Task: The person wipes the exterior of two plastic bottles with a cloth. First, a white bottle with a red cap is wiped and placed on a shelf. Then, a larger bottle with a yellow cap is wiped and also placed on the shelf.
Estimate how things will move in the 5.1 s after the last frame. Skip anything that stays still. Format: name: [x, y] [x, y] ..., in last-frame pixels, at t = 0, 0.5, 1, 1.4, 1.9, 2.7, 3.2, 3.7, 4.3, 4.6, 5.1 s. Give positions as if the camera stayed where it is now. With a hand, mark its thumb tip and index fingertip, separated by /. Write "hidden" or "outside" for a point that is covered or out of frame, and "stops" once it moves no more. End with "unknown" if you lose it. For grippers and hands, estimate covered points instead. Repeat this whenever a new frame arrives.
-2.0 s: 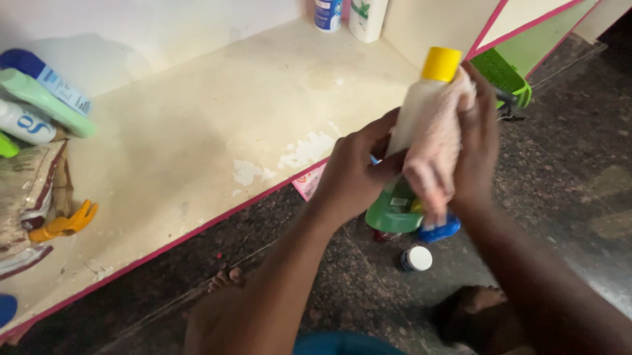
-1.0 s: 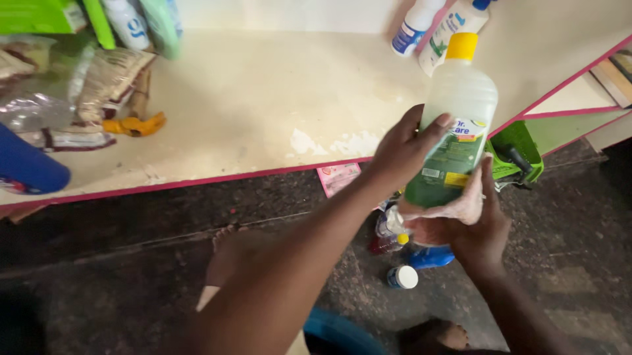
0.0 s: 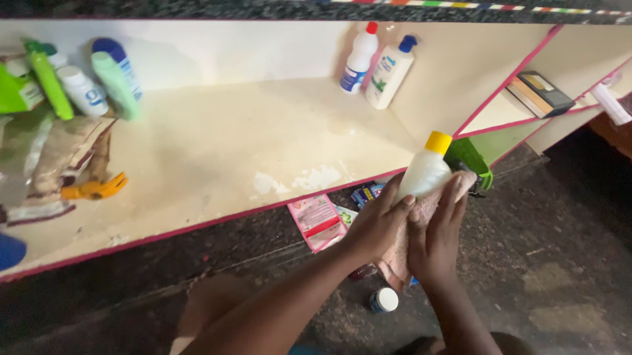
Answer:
large plastic bottle with yellow cap: [417, 197] [412, 234] [428, 236] [427, 241] [429, 257] [417, 251] [413, 241] [412, 218] [426, 215] [410, 190] [425, 217]
pink cloth: [417, 227] [459, 227] [467, 234] [440, 227] [489, 242] [461, 244] [432, 231] [432, 231] [438, 221] [421, 199] [447, 191]
left hand: [412, 200]/[408, 172] [415, 220]/[429, 201] [436, 270]/[439, 197] [429, 247]/[425, 220] [450, 285]/[450, 256] [435, 284]/[427, 245] [421, 249]/[411, 224] [415, 218]/[411, 199] [426, 218]/[429, 198] [410, 193]/[410, 179] [412, 219]/[417, 206]
right hand: [417, 211]/[460, 179] [480, 182]/[458, 163] [480, 187]/[469, 177] [472, 183]/[457, 185] [502, 191]/[464, 194] [472, 193]/[442, 194] [456, 189]/[438, 193] [464, 190]/[434, 184] [479, 184]/[467, 188] [432, 199]/[459, 176] [449, 183]/[472, 162]

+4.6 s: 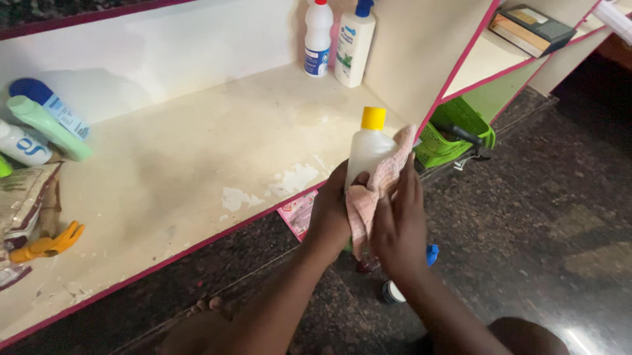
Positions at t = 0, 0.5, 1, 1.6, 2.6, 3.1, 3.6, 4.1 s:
large plastic bottle with yellow cap: [368, 177] [392, 204] [339, 154] [379, 167] [340, 155] [380, 184] [382, 195] [339, 168]
pink cloth: [377, 187] [405, 173] [358, 199] [399, 202] [347, 208] [395, 196] [400, 196] [352, 232]
left hand: [367, 181]/[367, 165] [377, 209]/[383, 192] [333, 155]/[338, 140] [355, 158]/[348, 151] [332, 154]/[340, 147] [377, 181]/[382, 164] [378, 191]/[384, 178] [340, 171]/[344, 156]
right hand: [388, 185]/[415, 152] [403, 164]/[428, 134] [360, 215]/[357, 178] [413, 189]/[415, 162] [349, 221]/[360, 173] [389, 195]/[412, 148] [398, 193]/[420, 149] [347, 240]/[355, 191]

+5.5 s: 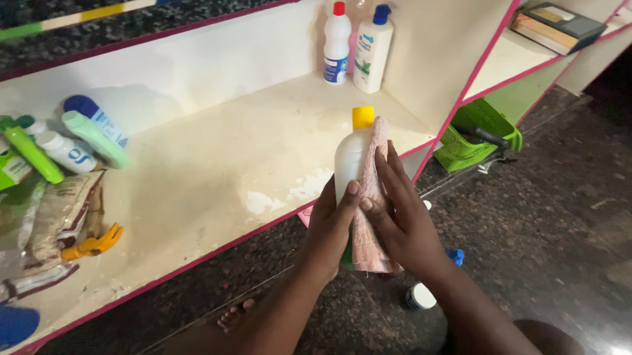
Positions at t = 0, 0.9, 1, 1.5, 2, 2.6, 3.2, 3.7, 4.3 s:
large plastic bottle with yellow cap: [355, 185] [340, 168] [354, 178] [362, 184] [395, 201] [395, 205] [345, 173] [406, 199] [376, 193]
pink cloth: [373, 199] [353, 219] [365, 218] [377, 208] [414, 198] [417, 194] [367, 239] [423, 200] [388, 211]
left hand: [355, 183]/[358, 166] [345, 165]/[341, 157] [358, 176]/[356, 166] [365, 179]/[362, 170] [394, 200]/[391, 177] [390, 205]/[388, 196] [329, 168]/[340, 165] [404, 201]/[408, 192] [371, 184]/[376, 171]
right hand: [366, 203]/[381, 154] [349, 233]/[358, 188] [361, 225]/[371, 180] [372, 213]/[381, 171] [411, 196]/[428, 157] [412, 194]/[423, 164] [367, 218]/[373, 199] [423, 198]/[456, 153] [386, 211]/[402, 170]

